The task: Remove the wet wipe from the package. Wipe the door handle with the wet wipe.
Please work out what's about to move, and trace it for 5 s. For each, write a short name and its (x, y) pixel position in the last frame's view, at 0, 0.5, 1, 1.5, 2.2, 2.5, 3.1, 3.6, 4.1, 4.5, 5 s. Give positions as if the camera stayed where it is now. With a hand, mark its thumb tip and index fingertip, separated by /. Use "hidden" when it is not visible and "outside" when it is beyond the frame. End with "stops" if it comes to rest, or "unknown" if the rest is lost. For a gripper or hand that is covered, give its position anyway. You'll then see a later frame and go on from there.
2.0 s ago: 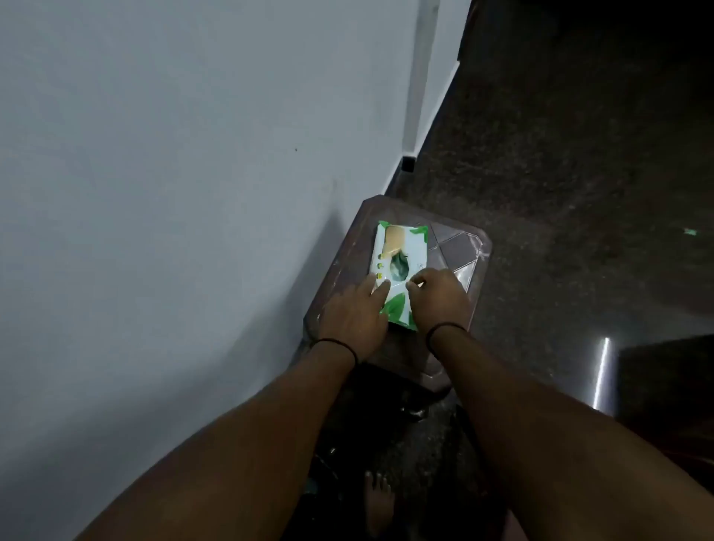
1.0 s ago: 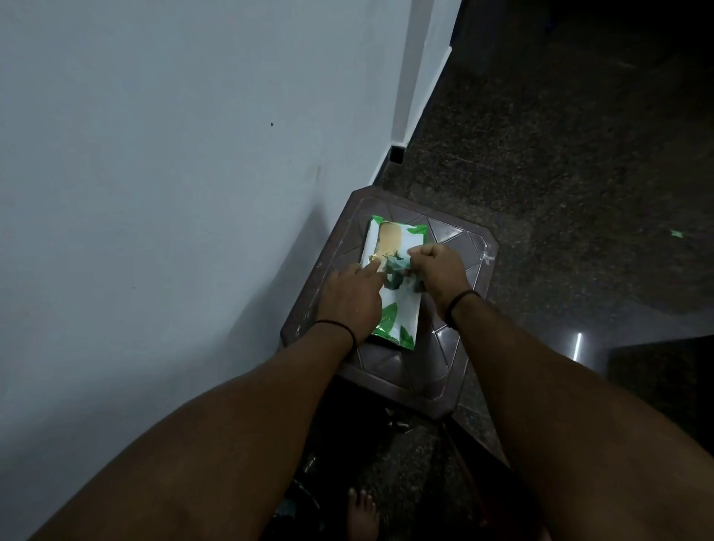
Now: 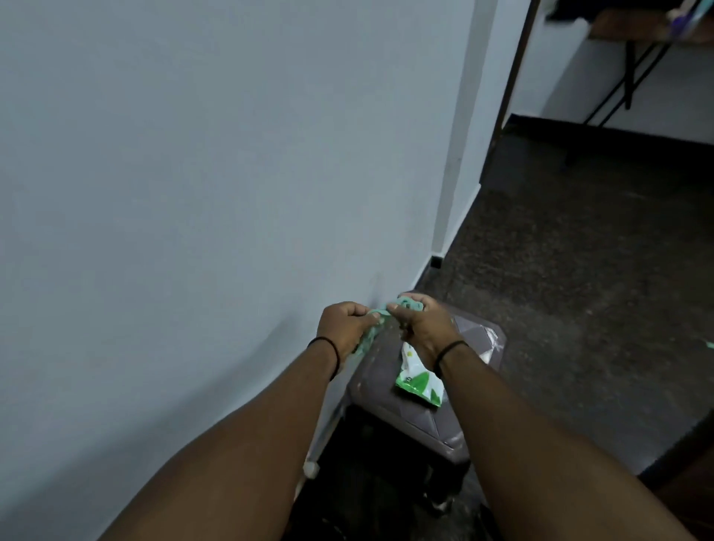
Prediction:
light green wet wipe: (386, 313) (246, 423) outside hidden hidden hidden hidden hidden hidden hidden hidden
left hand: (379, 319)/(375, 321) (200, 432)/(207, 433) outside unknown
right hand: (387, 310)/(397, 302) (261, 409)/(264, 374) outside unknown

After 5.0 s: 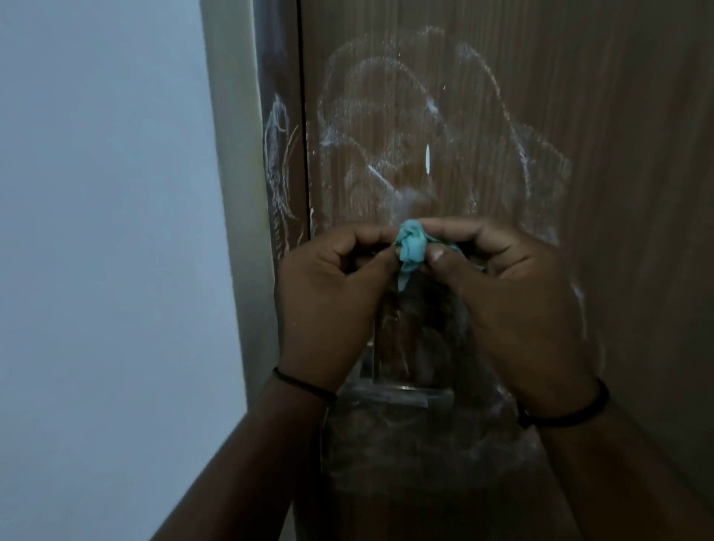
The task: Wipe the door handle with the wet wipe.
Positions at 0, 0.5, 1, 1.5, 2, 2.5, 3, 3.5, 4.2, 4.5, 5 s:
light green wet wipe: (412, 247) (400, 316) (340, 310) (344, 309) (377, 326) (372, 333) (358, 323) (327, 329) (361, 351) (357, 329) (339, 345)
left hand: (397, 244)/(396, 225) (371, 322)/(379, 300) (319, 355)/(328, 354) (324, 351)/(337, 364) (328, 354)/(341, 363) (314, 355)/(328, 354) (309, 364)/(327, 361) (303, 364)/(321, 356) (305, 351)/(320, 337) (314, 354)/(329, 346) (310, 366)/(324, 347)
right hand: (429, 247)/(422, 218) (389, 314)/(378, 293) (361, 314)/(337, 304) (373, 319)/(347, 308) (386, 324)/(366, 308) (386, 332)/(373, 325) (373, 315)/(357, 319) (345, 322)/(337, 329) (378, 343)/(365, 347) (380, 322)/(362, 331) (362, 338)/(348, 351)

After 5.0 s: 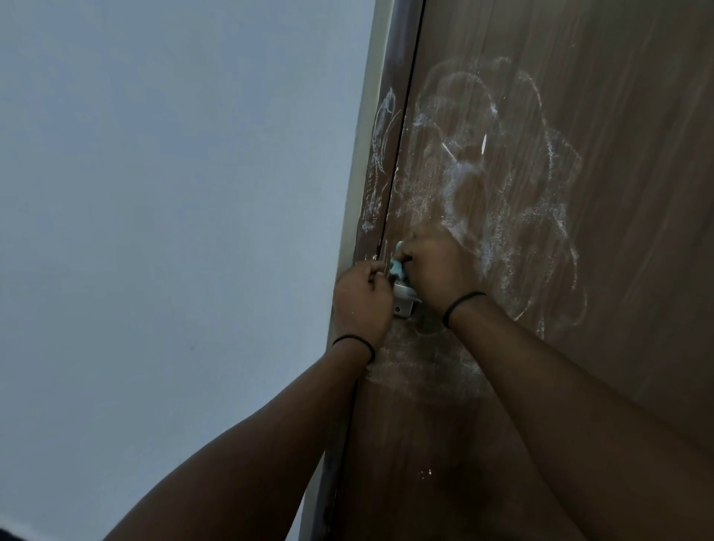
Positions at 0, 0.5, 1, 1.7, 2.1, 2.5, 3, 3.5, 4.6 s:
light green wet wipe: (397, 265) (406, 253) (415, 250) (420, 246) (420, 245) (415, 236) (406, 244) (417, 243) (388, 276)
left hand: (377, 273)/(387, 264) (380, 272)/(391, 273) (367, 259)/(384, 274) (377, 260)/(395, 267) (385, 265)/(400, 266) (415, 253)/(411, 233) (391, 239)/(393, 247) (402, 240)/(403, 241) (382, 280)/(389, 280)
right hand: (414, 263)/(402, 270) (414, 247)/(398, 250) (428, 244)/(412, 238) (432, 249)/(422, 243) (435, 251)/(428, 252) (433, 240)/(421, 232) (423, 251)/(416, 244) (424, 235)/(419, 246) (423, 248)/(419, 249)

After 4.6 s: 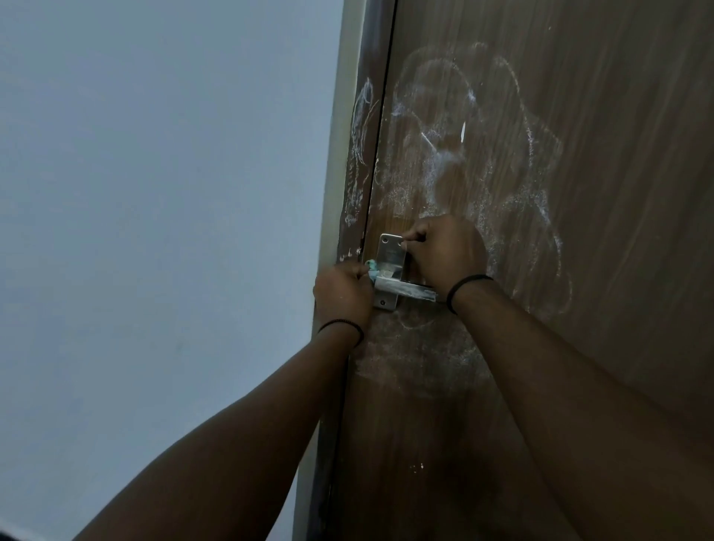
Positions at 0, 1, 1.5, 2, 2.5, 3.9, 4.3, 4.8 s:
light green wet wipe: (371, 269) (372, 298) (372, 281) (369, 303) (369, 307) (386, 226) (398, 229) (393, 270)
left hand: (366, 273)/(372, 273) (370, 286)/(372, 288) (369, 275)/(371, 273) (367, 302)/(370, 305) (368, 301)/(369, 307) (384, 232)/(384, 233) (396, 239)/(396, 242) (382, 260)/(388, 250)
right hand: (405, 240)/(401, 240) (404, 241)/(404, 242) (404, 241)/(404, 239) (404, 240)/(403, 238) (404, 240)/(403, 238) (409, 240)/(403, 239) (412, 238)/(402, 240) (401, 248)/(384, 239)

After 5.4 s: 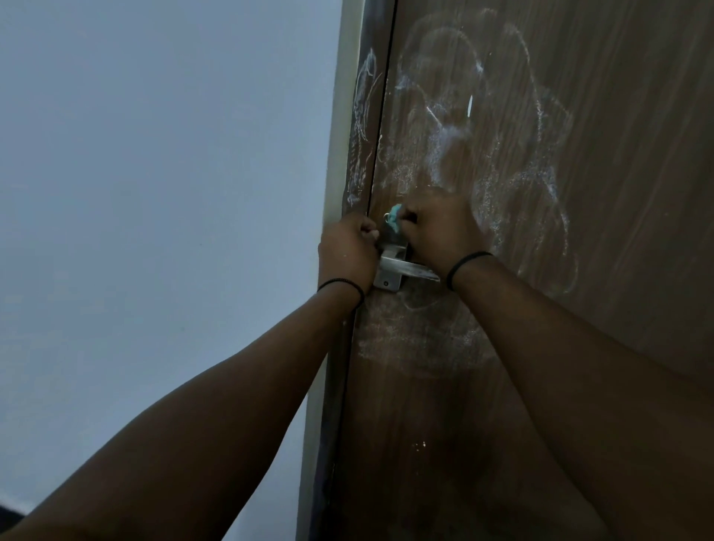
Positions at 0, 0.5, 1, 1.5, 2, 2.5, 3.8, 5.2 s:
light green wet wipe: (394, 218) (394, 227) (398, 246) (389, 215) (389, 217) (379, 253) (377, 255) (372, 265)
left hand: (369, 232)/(379, 234) (373, 236)/(384, 239) (373, 237)/(384, 238) (373, 240)/(385, 237) (384, 216)/(389, 213) (373, 244)/(376, 249) (374, 254)/(374, 262) (376, 278)/(379, 274)
right hand: (409, 219)/(404, 228) (407, 231)/(405, 237) (411, 244)/(408, 249) (408, 206)/(392, 209) (405, 216)/(390, 211) (396, 247)/(388, 247) (391, 249)/(382, 249) (395, 280)/(393, 279)

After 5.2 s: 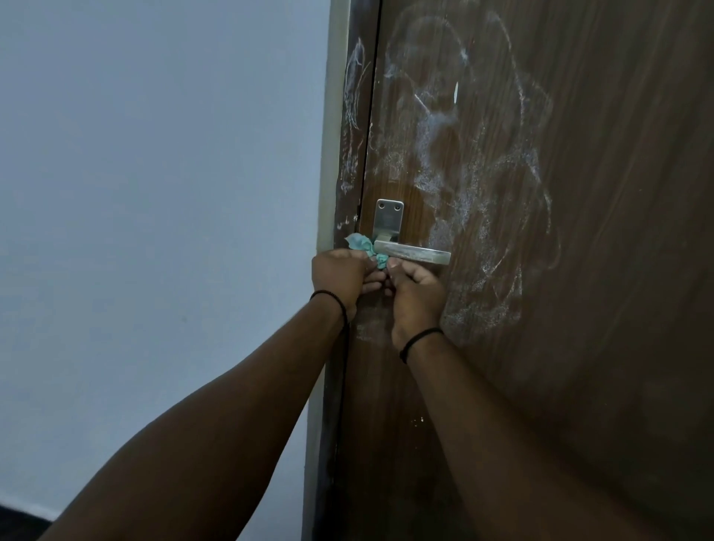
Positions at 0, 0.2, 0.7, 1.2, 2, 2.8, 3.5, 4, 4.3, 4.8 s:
light green wet wipe: (367, 250) (364, 244) (362, 248) (377, 264) (385, 274) stops
left hand: (371, 262)/(374, 258) (374, 260)/(380, 254) (378, 263)/(382, 259) (372, 272)/(371, 269) (377, 286)/(378, 277) (384, 284)/(393, 280) (353, 309)/(368, 291) (348, 293)/(351, 275) (350, 266)/(360, 260) (358, 270)/(369, 268)
right hand: (390, 264)/(388, 263) (388, 264)/(387, 263) (393, 263)/(394, 264) (385, 277)/(386, 278) (389, 286)/(390, 290) (408, 278)/(407, 267) (394, 275)/(399, 271) (387, 279)/(393, 272) (392, 277)/(396, 268) (395, 277)/(398, 267)

